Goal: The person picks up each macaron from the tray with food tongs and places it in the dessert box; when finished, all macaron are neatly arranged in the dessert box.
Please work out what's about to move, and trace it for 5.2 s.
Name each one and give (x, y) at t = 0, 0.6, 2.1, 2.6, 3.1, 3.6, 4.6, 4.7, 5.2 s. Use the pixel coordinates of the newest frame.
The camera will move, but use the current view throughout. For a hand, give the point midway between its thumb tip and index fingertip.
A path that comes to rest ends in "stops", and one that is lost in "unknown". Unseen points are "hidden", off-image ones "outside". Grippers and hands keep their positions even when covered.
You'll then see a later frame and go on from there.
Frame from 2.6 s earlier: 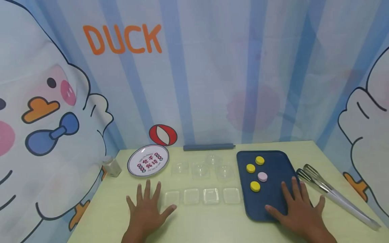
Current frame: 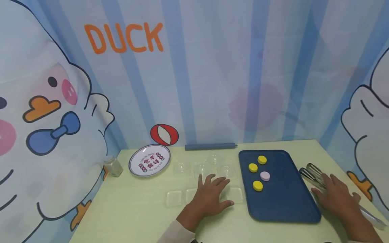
metal food tongs: (342, 196) (342, 196) (341, 192) (331, 190) (310, 192) (299, 195) (296, 197) (296, 196) (293, 197)
right hand: (309, 178) (312, 177) (313, 175) (302, 175) (283, 180) (272, 185) (270, 185) (269, 184) (267, 186)

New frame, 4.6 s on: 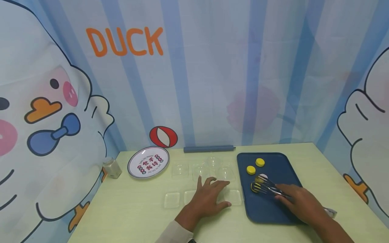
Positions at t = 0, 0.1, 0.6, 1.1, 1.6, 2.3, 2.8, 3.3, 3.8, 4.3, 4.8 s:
metal food tongs: (293, 198) (293, 197) (290, 199) (289, 199) (280, 197) (269, 196) (266, 196) (273, 190) (283, 182) stops
yellow macaron: (255, 188) (255, 188) (254, 187) (253, 187) (244, 185) (234, 191) (233, 194) stops
right hand: (268, 187) (267, 186) (264, 188) (264, 188) (256, 187) (244, 189) (243, 191) (249, 182) (258, 172) stops

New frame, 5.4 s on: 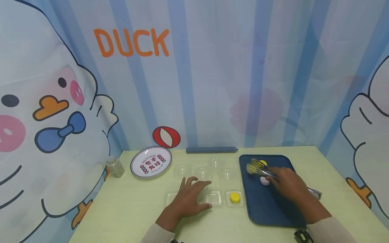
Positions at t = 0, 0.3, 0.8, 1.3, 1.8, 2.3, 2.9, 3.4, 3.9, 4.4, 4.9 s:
metal food tongs: (284, 180) (278, 183) (264, 191) (252, 195) (246, 197) (244, 196) (255, 192) (267, 187) (280, 180) (288, 175) (291, 177)
yellow macaron: (252, 169) (246, 170) (231, 181) (220, 188) (215, 194) (213, 196) stops
left hand: (209, 187) (209, 188) (209, 188) (209, 187) (209, 186) (209, 186) (201, 187) (193, 187) (191, 187) stops
right hand: (260, 171) (254, 175) (241, 181) (232, 186) (226, 190) (224, 190) (233, 183) (245, 176) (257, 168) (265, 164) (270, 165)

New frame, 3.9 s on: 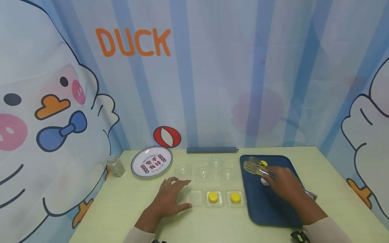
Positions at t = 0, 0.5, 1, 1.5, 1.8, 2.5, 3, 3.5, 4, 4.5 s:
metal food tongs: (280, 180) (289, 176) (292, 177) (291, 178) (291, 178) (278, 180) (258, 186) (241, 194) (229, 196) (223, 197)
yellow macaron: (263, 164) (263, 164) (263, 164) (263, 165) (263, 164) (248, 164) (228, 171) (210, 184) (199, 189) (195, 195)
right hand: (258, 169) (266, 164) (270, 165) (271, 166) (271, 166) (255, 168) (237, 174) (222, 184) (212, 187) (207, 191)

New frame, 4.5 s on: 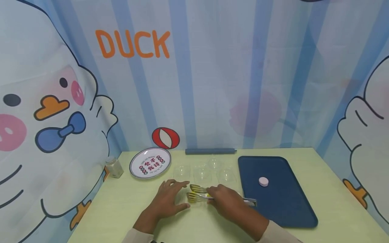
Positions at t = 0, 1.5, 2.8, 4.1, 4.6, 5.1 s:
metal food tongs: (222, 198) (246, 193) (288, 197) (296, 201) (289, 195) (265, 192)
pink macaron: (263, 181) (263, 181) (263, 181) (264, 181) (258, 175) (234, 175)
left hand: (190, 187) (177, 191) (173, 189) stops
right hand: (206, 192) (226, 182) (264, 181) (272, 183) (265, 179) (243, 178)

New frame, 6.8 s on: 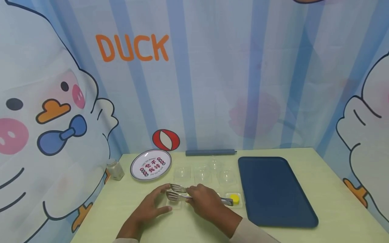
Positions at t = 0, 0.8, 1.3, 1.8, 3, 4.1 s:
metal food tongs: (200, 197) (198, 198) (202, 197) (215, 195) (270, 195) (315, 201)
right hand: (187, 191) (185, 193) (189, 190) (200, 185) (249, 179) (290, 180)

